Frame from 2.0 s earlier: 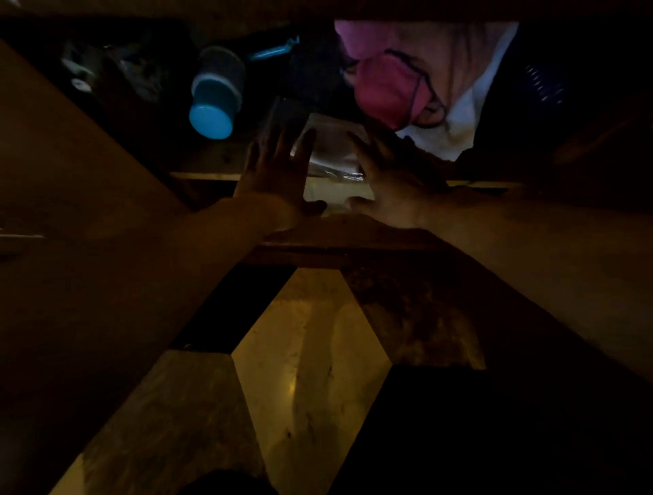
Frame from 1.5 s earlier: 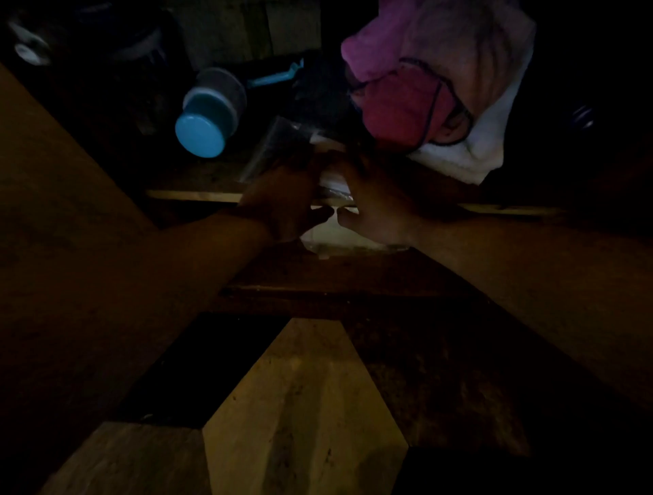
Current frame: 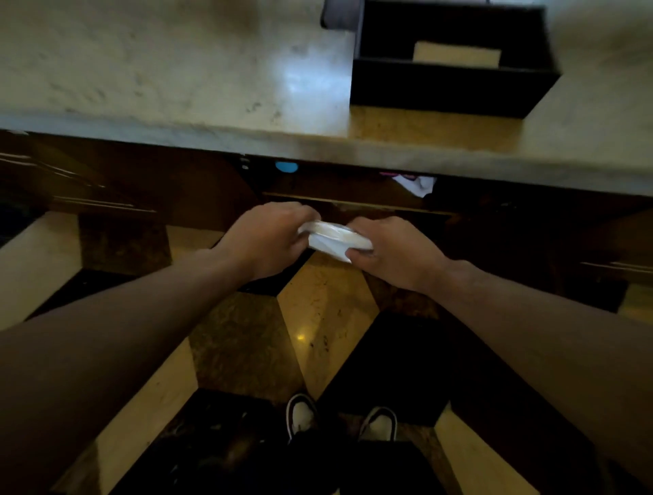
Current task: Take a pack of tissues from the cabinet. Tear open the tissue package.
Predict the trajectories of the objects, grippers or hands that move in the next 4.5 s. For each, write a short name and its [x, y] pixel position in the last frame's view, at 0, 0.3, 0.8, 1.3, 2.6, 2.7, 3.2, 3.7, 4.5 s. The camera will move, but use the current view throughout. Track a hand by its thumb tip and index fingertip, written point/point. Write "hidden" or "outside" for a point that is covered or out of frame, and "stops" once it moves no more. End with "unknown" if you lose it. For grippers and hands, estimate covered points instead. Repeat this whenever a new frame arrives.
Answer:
clear plastic zip bag: [333, 239] [342, 207] [391, 166] [295, 83] outside outside outside outside outside
stack of white tissues: [336, 241] [354, 213] [402, 186] [298, 118] outside outside outside outside outside
left hand: [313, 234]/[321, 218] [282, 197]/[292, 165] [293, 90]/[292, 85] outside outside outside outside outside outside
right hand: [348, 248]/[344, 233] [383, 215]/[377, 192] [452, 184]/[448, 183] [365, 75]/[352, 65] outside outside outside outside outside

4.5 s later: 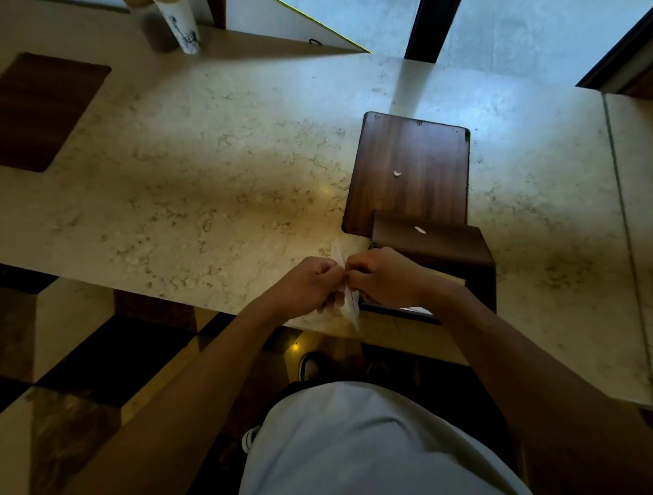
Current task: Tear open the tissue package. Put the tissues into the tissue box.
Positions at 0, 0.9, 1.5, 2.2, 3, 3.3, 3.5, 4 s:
clear plastic zip bag: [346, 294] [348, 281] [345, 282] [351, 286] [361, 264] [365, 268] stops
stack of white tissues: [344, 300] [348, 286] [346, 290] [354, 296] [335, 268] [343, 269] [353, 271] [371, 270]
left hand: [339, 270]/[343, 292] [325, 273]/[310, 286] [338, 254]/[336, 281] [363, 261]/[355, 295] [327, 255]/[334, 250] [337, 256]/[346, 247] [349, 257]/[355, 249] [341, 257]/[345, 253]
right hand: [343, 271]/[348, 287] [370, 254]/[386, 271] [349, 248]/[347, 262] [359, 267]/[363, 279] [393, 257]/[380, 253] [395, 275]/[384, 266] [381, 278]/[379, 268] [394, 270]/[394, 258]

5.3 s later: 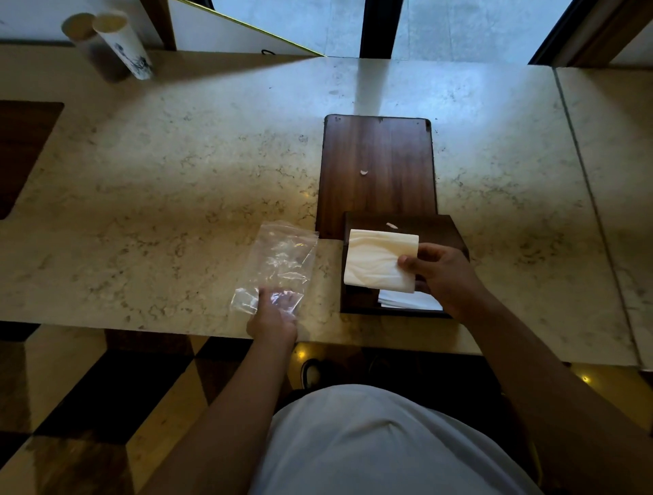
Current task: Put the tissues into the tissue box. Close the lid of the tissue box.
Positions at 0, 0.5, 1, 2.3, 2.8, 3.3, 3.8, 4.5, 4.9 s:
clear plastic zip bag: [276, 269] [291, 271] stops
stack of white tissues: [381, 260] [382, 261] [368, 273] [411, 283] [410, 282] [396, 282] [398, 283] stops
left hand: [274, 284]/[280, 295] [309, 324]/[317, 340] [334, 243]/[362, 262] [392, 277]/[380, 278] [392, 278]/[381, 279] [381, 283]/[371, 284] [387, 289]/[372, 283] [378, 262]/[366, 235] [365, 251]/[366, 250]
right hand: [401, 259]/[399, 250] [403, 258]/[400, 251] [391, 268]/[386, 258] [434, 274]/[440, 271] [429, 282]/[440, 277] [410, 285]/[421, 277] [416, 285]/[422, 276] [425, 270]/[442, 249] [449, 255]/[451, 255]

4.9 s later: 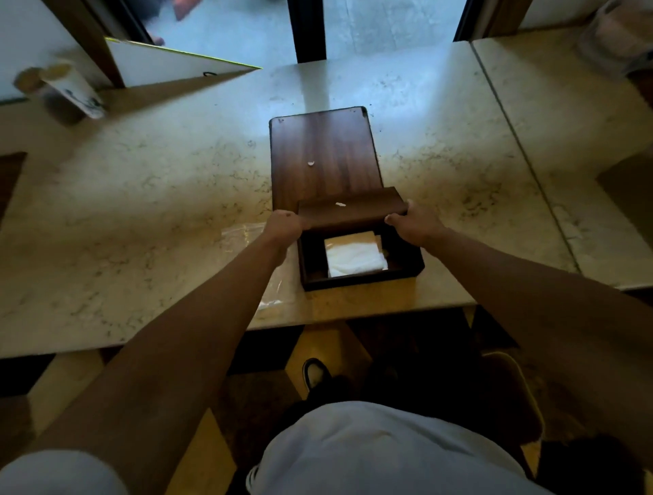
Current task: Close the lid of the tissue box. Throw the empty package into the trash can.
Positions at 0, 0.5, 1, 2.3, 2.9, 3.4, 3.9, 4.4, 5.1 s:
dark wooden tissue box with hinged lid: [357, 240] [354, 236] [356, 243] [354, 233] [354, 251] [355, 250] [359, 224] [358, 254] [358, 256]
left hand: [309, 226]/[310, 225] [305, 232]/[299, 216] [310, 229]/[307, 215] [287, 197]/[295, 210] [296, 256]/[293, 243] [304, 251]/[306, 251] [292, 192]/[300, 213] [302, 253]/[293, 247] [302, 251]/[294, 244]
right hand: [387, 216]/[392, 218] [403, 223]/[401, 208] [412, 228]/[403, 220] [419, 191]/[413, 204] [419, 232]/[418, 246] [402, 229]/[406, 250] [441, 202]/[421, 208] [415, 237]/[413, 224] [414, 239]/[416, 229]

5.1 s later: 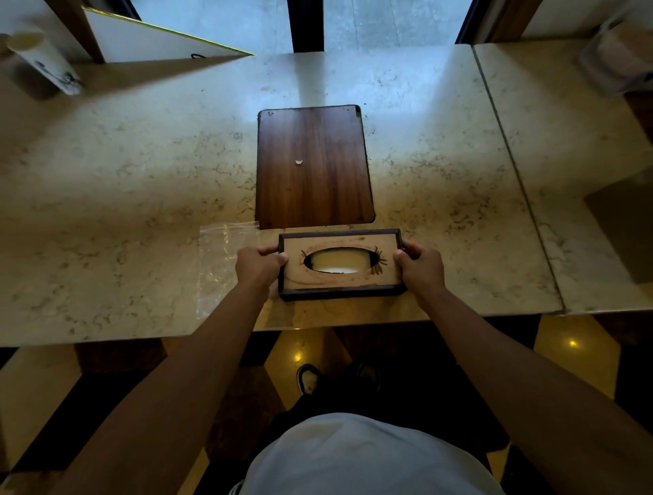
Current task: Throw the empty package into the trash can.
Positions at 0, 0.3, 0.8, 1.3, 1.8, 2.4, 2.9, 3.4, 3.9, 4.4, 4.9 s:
clear plastic zip bag: [225, 269] [225, 269] [225, 269] [213, 272] [205, 271] [260, 230] [510, 244] outside outside [554, 420] [479, 408]
left hand: [283, 257]/[275, 248] [281, 256]/[275, 248] [205, 258]/[209, 256] [199, 270]/[193, 268] [197, 268]/[197, 275] [247, 233]/[258, 238] [438, 231]/[459, 222] [652, 304]/outside [643, 389]/[645, 386] [526, 386]/[537, 392] [478, 389]/[469, 382]
right hand: [398, 251]/[402, 240] [398, 252]/[407, 236] [293, 227]/[293, 214] [241, 268]/[252, 265] [240, 262]/[247, 265] [305, 224]/[297, 221] [526, 255]/[522, 234] outside outside [549, 449]/[553, 445] [484, 425]/[479, 424]

